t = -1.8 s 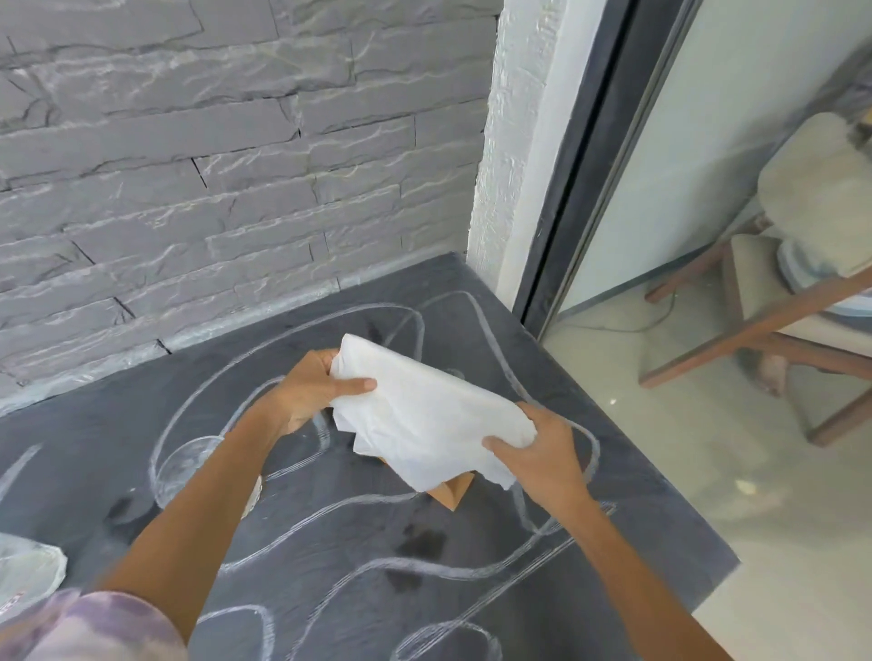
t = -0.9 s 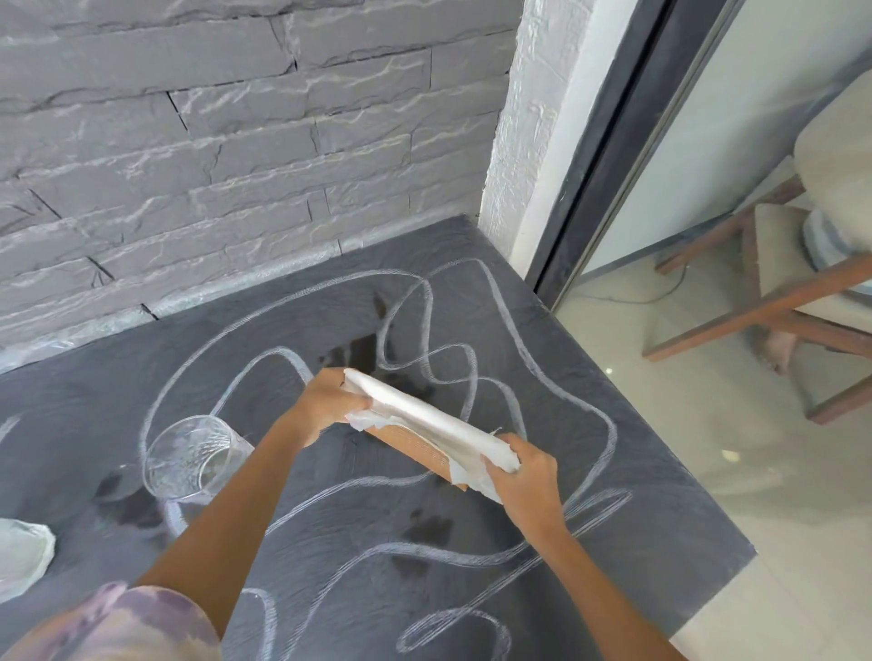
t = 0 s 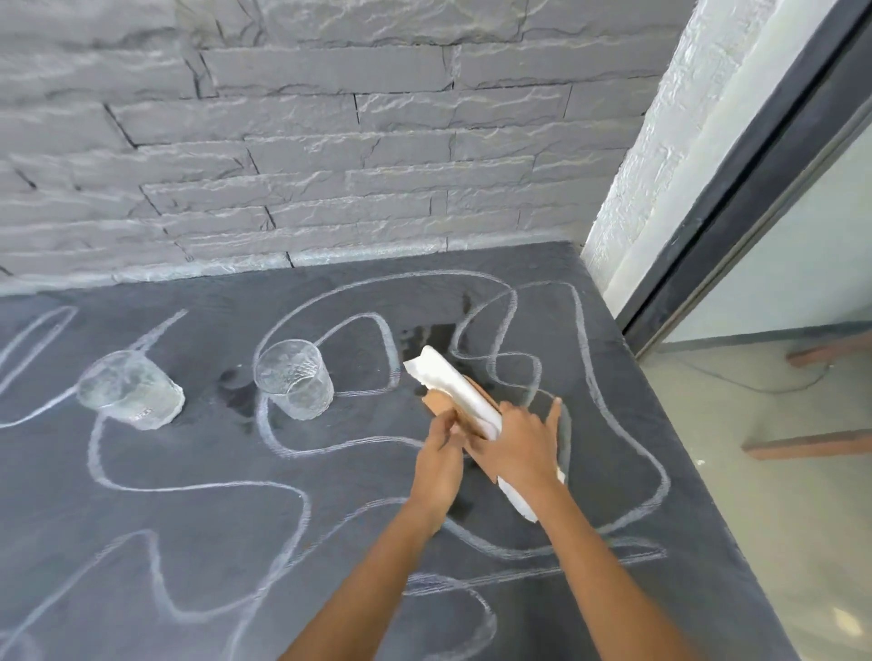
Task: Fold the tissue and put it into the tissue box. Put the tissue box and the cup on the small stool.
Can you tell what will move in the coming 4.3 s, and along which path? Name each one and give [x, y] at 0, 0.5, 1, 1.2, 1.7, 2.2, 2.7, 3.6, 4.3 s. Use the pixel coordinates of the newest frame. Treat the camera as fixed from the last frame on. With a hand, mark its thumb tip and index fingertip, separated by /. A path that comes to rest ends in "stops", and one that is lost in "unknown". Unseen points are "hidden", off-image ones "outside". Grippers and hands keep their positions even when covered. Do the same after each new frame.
white tissue: [465, 399] [376, 449] outside outside outside outside outside stops
wooden tissue holder: [447, 408] [335, 476] outside outside outside outside hidden hidden hidden
clear drinking glass: [131, 390] [131, 390] [131, 390] [131, 390] [131, 390] [131, 390] [131, 390] [126, 385] [47, 451]
clear drinking glass: [294, 379] [294, 379] [294, 379] [294, 379] [294, 379] [294, 379] [294, 379] [298, 375] [193, 405]
left hand: [454, 430]/[462, 409] [342, 541]/[349, 473] outside outside outside outside outside [160, 392]/[84, 373] [93, 457]/outside
right hand: [458, 422]/[494, 427] [348, 518]/[377, 485] outside outside outside outside outside [253, 400]/[314, 355] [138, 444]/[197, 378]

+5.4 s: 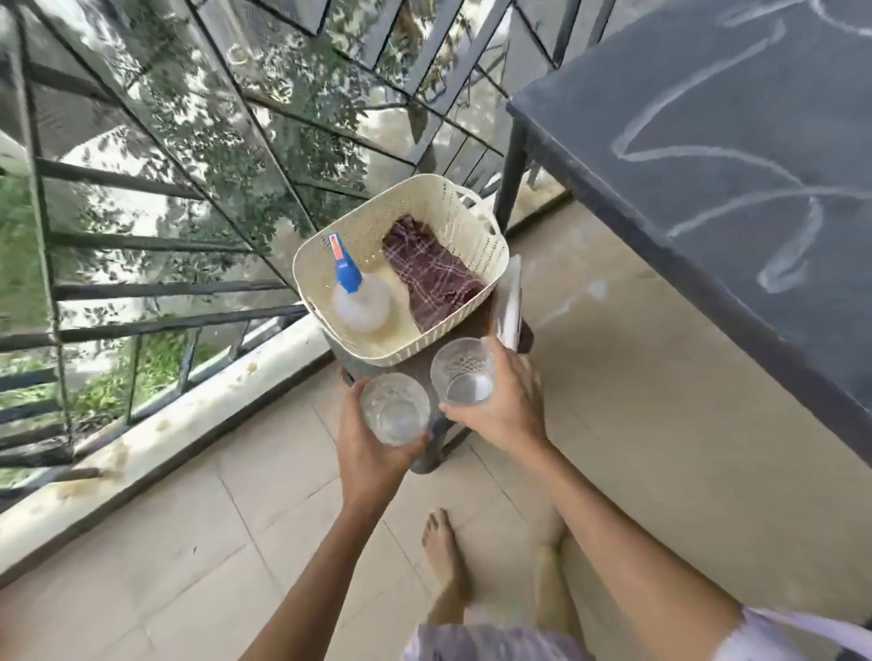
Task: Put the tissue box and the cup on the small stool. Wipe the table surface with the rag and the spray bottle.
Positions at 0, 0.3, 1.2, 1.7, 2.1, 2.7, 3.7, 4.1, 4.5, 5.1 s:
clear drinking glass: [395, 409] [397, 402] [402, 393] [421, 389] stops
spray bottle with blue head: [357, 292] [357, 292] [357, 292] [357, 292] [354, 284] [351, 253] [613, 239] [639, 204] [731, 127] outside
maroon plaid rag: [429, 273] [429, 273] [429, 273] [429, 273] [430, 276] [433, 237] outside outside outside outside
left hand: [437, 434]/[382, 375] [424, 421]/[375, 374] [436, 416]/[369, 371] [365, 306]/[323, 272] [376, 269]/[340, 271] [362, 230]/[345, 211] [642, 137]/[631, 134] [663, 119]/[656, 118] [756, 29]/[770, 26] outside
right hand: [439, 407]/[484, 335] [431, 401]/[465, 341] [431, 387]/[467, 322] [403, 297]/[428, 256] [401, 294]/[422, 249] [428, 228]/[426, 204] outside outside outside outside

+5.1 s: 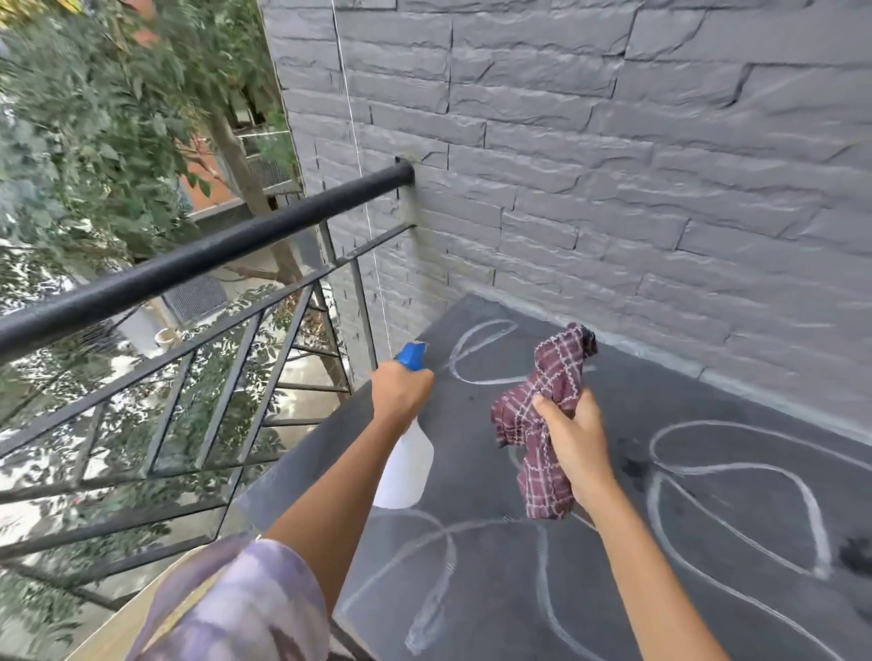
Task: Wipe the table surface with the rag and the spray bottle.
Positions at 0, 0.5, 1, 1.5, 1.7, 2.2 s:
spray bottle with blue head: [405, 443] [333, 450] [203, 523] [160, 498] [161, 496] [204, 457]
maroon plaid rag: [544, 417] [485, 435] [382, 492] [353, 520] [382, 464] [420, 454]
left hand: [416, 380]/[414, 379] [337, 406]/[330, 406] [209, 483]/[195, 472] [168, 471]/[149, 469] [170, 468]/[159, 459] [214, 434]/[203, 417]
right hand: [535, 397]/[544, 381] [466, 425]/[481, 400] [301, 514]/[316, 459] [285, 545]/[282, 511] [312, 460]/[324, 434] [355, 446]/[364, 422]

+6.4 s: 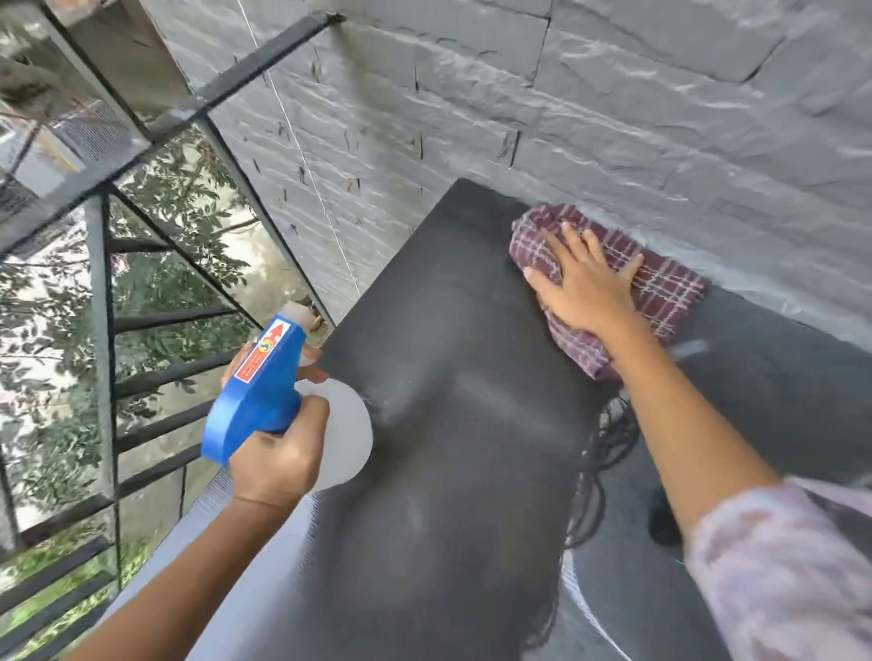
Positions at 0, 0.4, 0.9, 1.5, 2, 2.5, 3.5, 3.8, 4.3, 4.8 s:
spray bottle with blue head: [293, 412] [294, 411] [297, 413] [298, 415] [285, 437] outside outside outside outside outside
maroon plaid rag: [604, 286] [531, 386] [519, 397] [516, 454] [484, 453] [385, 468] outside outside outside outside
left hand: [313, 395]/[300, 410] [307, 391]/[302, 390] [319, 386]/[310, 392] [313, 391]/[310, 380] [312, 403]/[296, 412] outside outside outside outside outside
right hand: [525, 266]/[545, 230] [456, 398]/[448, 339] [447, 409]/[439, 350] [442, 494]/[424, 427] [398, 460]/[402, 398] [286, 468]/[301, 404] outside/[244, 584] outside outside outside

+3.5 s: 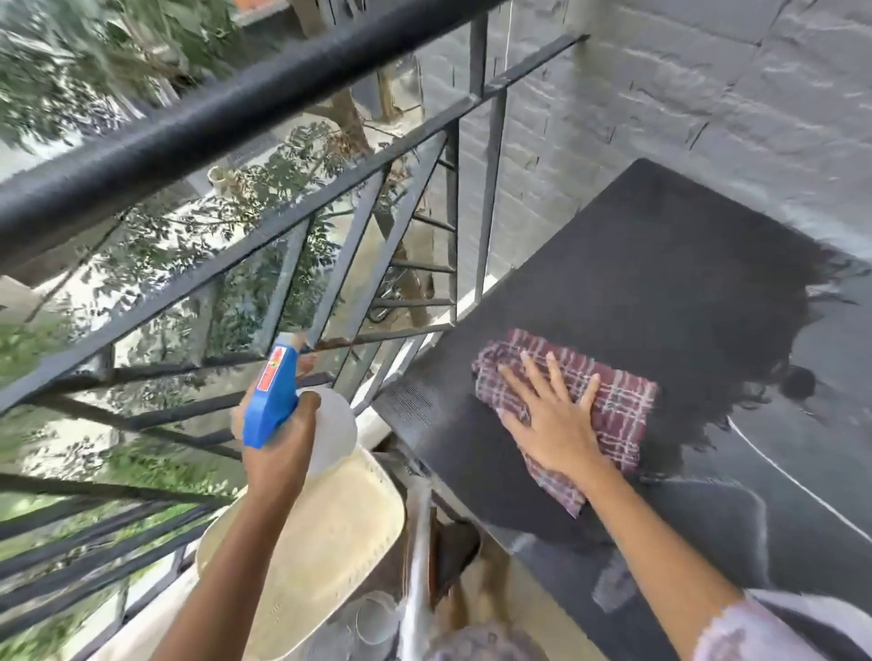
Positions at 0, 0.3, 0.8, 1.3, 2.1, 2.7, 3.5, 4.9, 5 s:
spray bottle with blue head: [300, 412] [319, 437] [420, 439] [422, 433] [444, 469] outside [702, 569] [788, 269] [794, 267]
maroon plaid rag: [565, 413] [458, 445] [553, 488] [582, 496] [607, 609] outside outside outside outside
left hand: [311, 390]/[302, 387] [333, 417]/[318, 426] [435, 421]/[436, 409] [428, 414]/[429, 407] [458, 456]/[468, 424] outside [745, 521]/[760, 528] [806, 255]/[812, 240] [810, 257]/[817, 243]
right hand: [499, 405]/[505, 361] [389, 471]/[388, 420] [481, 487]/[486, 433] [505, 481]/[515, 429] [571, 612]/[539, 548] outside outside [838, 322]/[858, 297] [814, 297]/[838, 271]

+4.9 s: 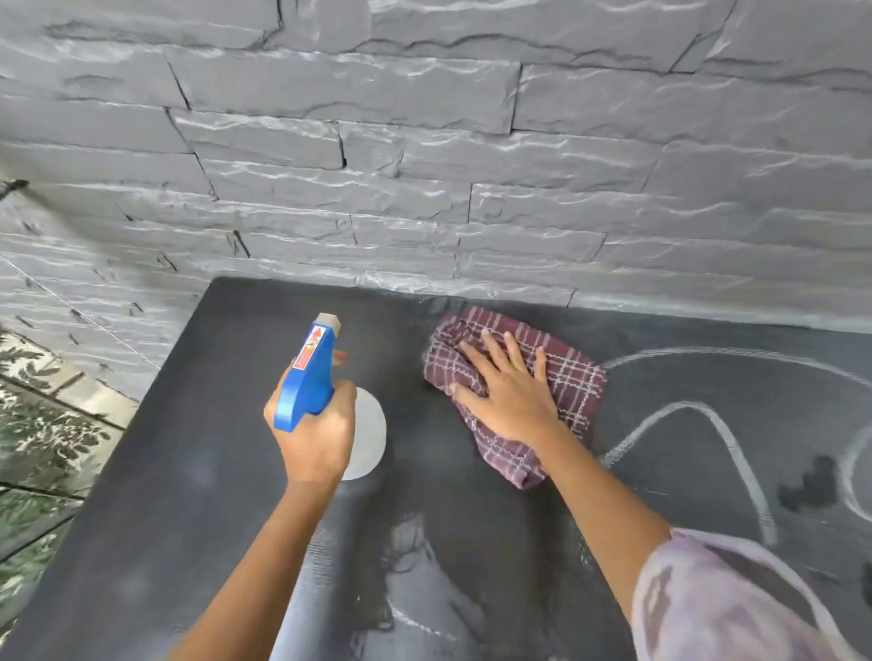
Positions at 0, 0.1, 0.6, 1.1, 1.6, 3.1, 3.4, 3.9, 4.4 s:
spray bottle with blue head: [334, 409] [337, 404] [337, 400] [339, 399] [337, 396] [344, 405] [323, 575] [298, 635] [299, 640]
maroon plaid rag: [515, 390] [494, 366] [404, 339] [495, 362] [464, 348] [527, 378] [499, 508] [458, 535] [516, 537]
left hand: [341, 383]/[342, 359] [345, 384]/[349, 361] [349, 382]/[345, 366] [345, 380]/[350, 361] [342, 379]/[353, 352] [352, 382]/[353, 366] [338, 557]/[334, 508] [315, 618]/[300, 612] [313, 632]/[309, 598]
right hand: [451, 388]/[462, 343] [428, 364]/[440, 320] [351, 341]/[355, 301] [431, 354]/[445, 312] [407, 336]/[415, 298] [459, 367]/[468, 329] [449, 535]/[419, 479] [393, 569]/[376, 503] [444, 548]/[439, 484]

